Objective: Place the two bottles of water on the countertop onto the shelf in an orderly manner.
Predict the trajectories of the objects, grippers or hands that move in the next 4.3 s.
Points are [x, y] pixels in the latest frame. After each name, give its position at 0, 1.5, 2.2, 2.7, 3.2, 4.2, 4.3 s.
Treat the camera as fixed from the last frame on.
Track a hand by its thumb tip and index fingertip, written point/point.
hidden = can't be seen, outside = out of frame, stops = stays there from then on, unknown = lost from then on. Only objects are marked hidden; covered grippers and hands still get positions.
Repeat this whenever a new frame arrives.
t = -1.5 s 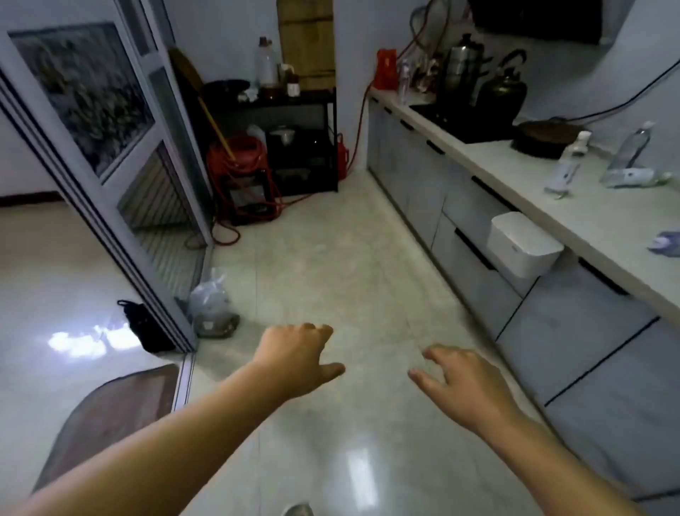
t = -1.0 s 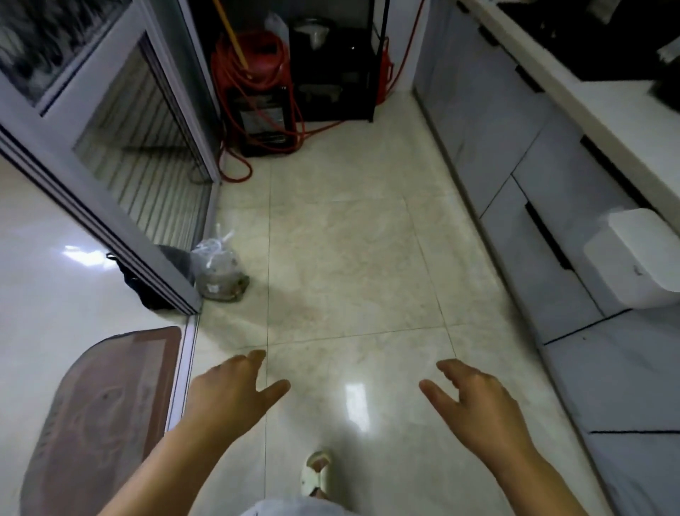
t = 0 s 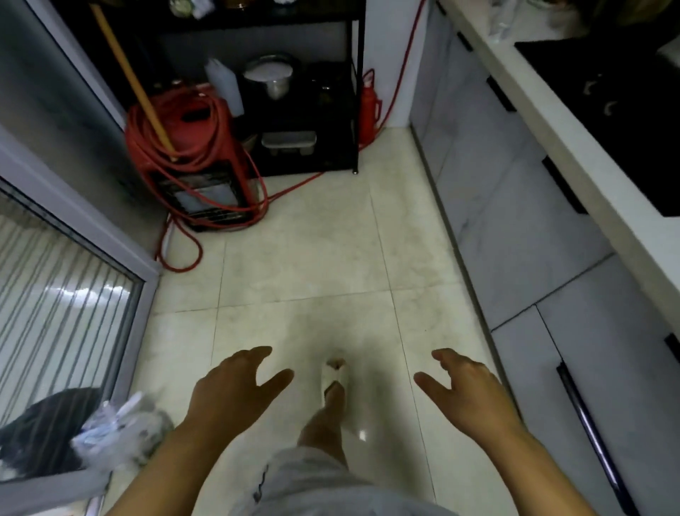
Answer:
purple-tinted water bottle: hidden outside outside outside outside [503, 14] [497, 34]
clear ribbed water bottle: [501, 19] [501, 19] [501, 19] outside outside [465, 64] [450, 80]
left hand: [297, 366]/[276, 336] [413, 1]/[407, 4] outside outside outside [490, 13]/[525, 10] [483, 34]/[518, 28]
right hand: [414, 370]/[430, 343] outside outside outside outside [473, 20]/[488, 16] [460, 35]/[472, 31]

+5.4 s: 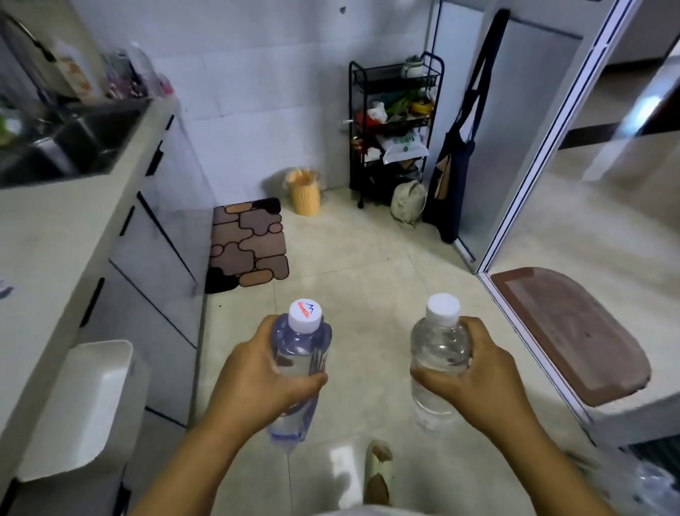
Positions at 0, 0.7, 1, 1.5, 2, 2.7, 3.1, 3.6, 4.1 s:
purple-tinted water bottle: [297, 370] [304, 135] [324, 97] [367, 58] [385, 29] [420, 40] [420, 52] stops
clear ribbed water bottle: [439, 362] [362, 124] [373, 86] [404, 52] [405, 35] [431, 36] [432, 43] [431, 49] [430, 49]
left hand: [327, 378]/[302, 324] [317, 135]/[304, 116] [334, 94]/[325, 84] [377, 53]/[369, 50] [391, 27]/[388, 17] [423, 39]/[424, 30] [423, 51]/[425, 43] stops
right hand: [413, 372]/[438, 328] [350, 128]/[363, 109] [362, 90]/[376, 76] [396, 54]/[406, 45] [398, 37]/[408, 31] [425, 39]/[436, 32] [426, 46]/[438, 40] [423, 51]/[436, 48] [425, 53]/[440, 46]

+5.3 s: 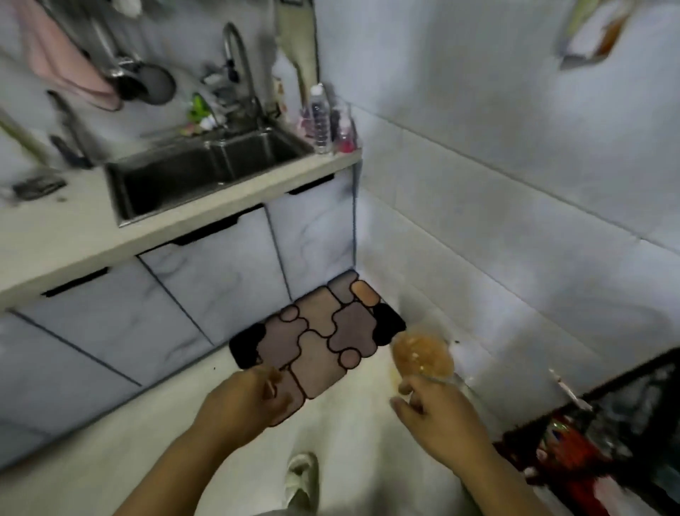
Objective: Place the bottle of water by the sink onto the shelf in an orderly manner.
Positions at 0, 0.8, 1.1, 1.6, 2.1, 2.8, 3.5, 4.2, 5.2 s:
clear ribbed water bottle: [321, 120] [321, 120] [321, 120] [321, 120] [321, 117] [353, 149] [458, 333] outside outside
left hand: [295, 388]/[285, 373] [242, 223]/[238, 223] [282, 171]/[276, 172] [299, 136]/[294, 136] [287, 130]/[283, 132] [318, 169]/[317, 170] [416, 274]/[417, 275] outside outside
right hand: [388, 390]/[394, 382] [287, 214]/[292, 215] [317, 163]/[320, 165] [319, 114]/[327, 104] [310, 114]/[323, 101] [343, 146]/[354, 132] [450, 322]/[496, 329] outside outside

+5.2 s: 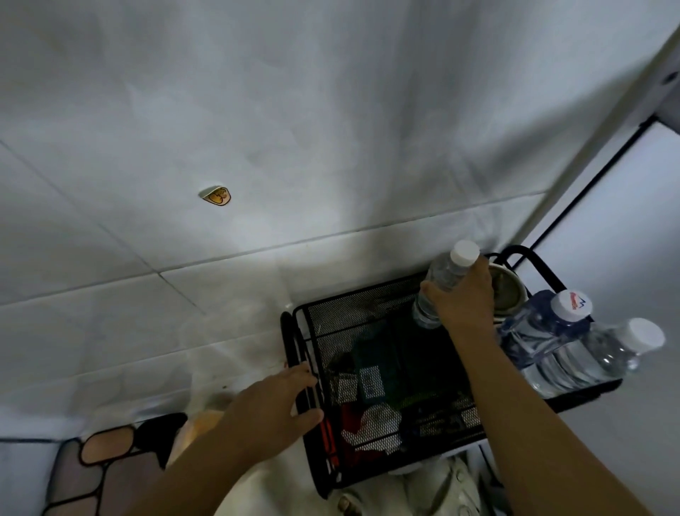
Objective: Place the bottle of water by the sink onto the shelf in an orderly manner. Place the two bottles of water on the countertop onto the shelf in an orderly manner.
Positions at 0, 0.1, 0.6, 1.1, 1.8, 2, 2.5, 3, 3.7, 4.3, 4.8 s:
left hand: [327, 403]/[326, 365] [327, 406]/[326, 366] [310, 438]/[308, 393] outside unknown
right hand: [422, 282]/[461, 257] [421, 282]/[461, 256] [383, 353]/[411, 321] outside unknown

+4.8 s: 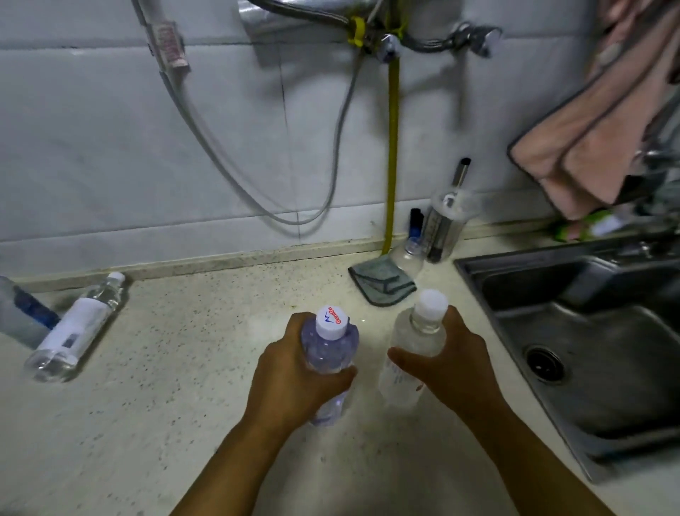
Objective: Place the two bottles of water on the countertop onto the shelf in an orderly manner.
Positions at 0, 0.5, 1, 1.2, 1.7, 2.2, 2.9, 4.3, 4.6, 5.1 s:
purple-tinted water bottle: [328, 364] outside hidden hidden hidden hidden hidden hidden hidden hidden
white-labeled water bottle: [412, 351] outside hidden hidden hidden hidden hidden hidden hidden hidden
left hand: [359, 371]/[335, 325] outside unknown
right hand: [388, 351]/[418, 310] outside unknown

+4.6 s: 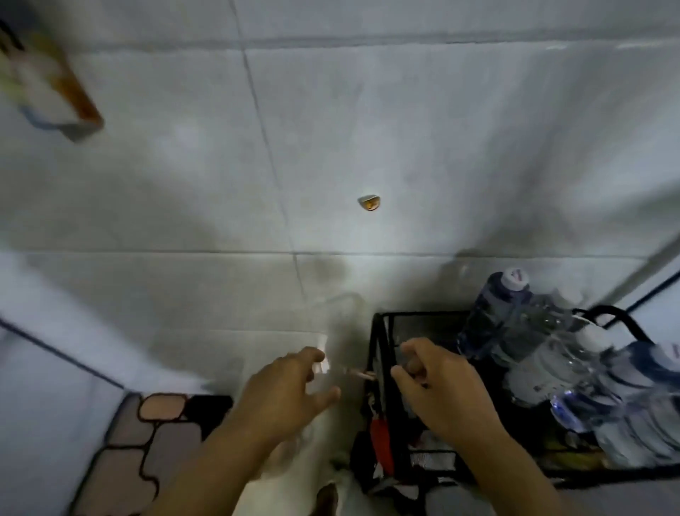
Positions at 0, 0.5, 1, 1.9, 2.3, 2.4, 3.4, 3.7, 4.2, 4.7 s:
left hand: [343, 383]/[330, 345] outside unknown
right hand: [389, 361]/[396, 344] outside unknown

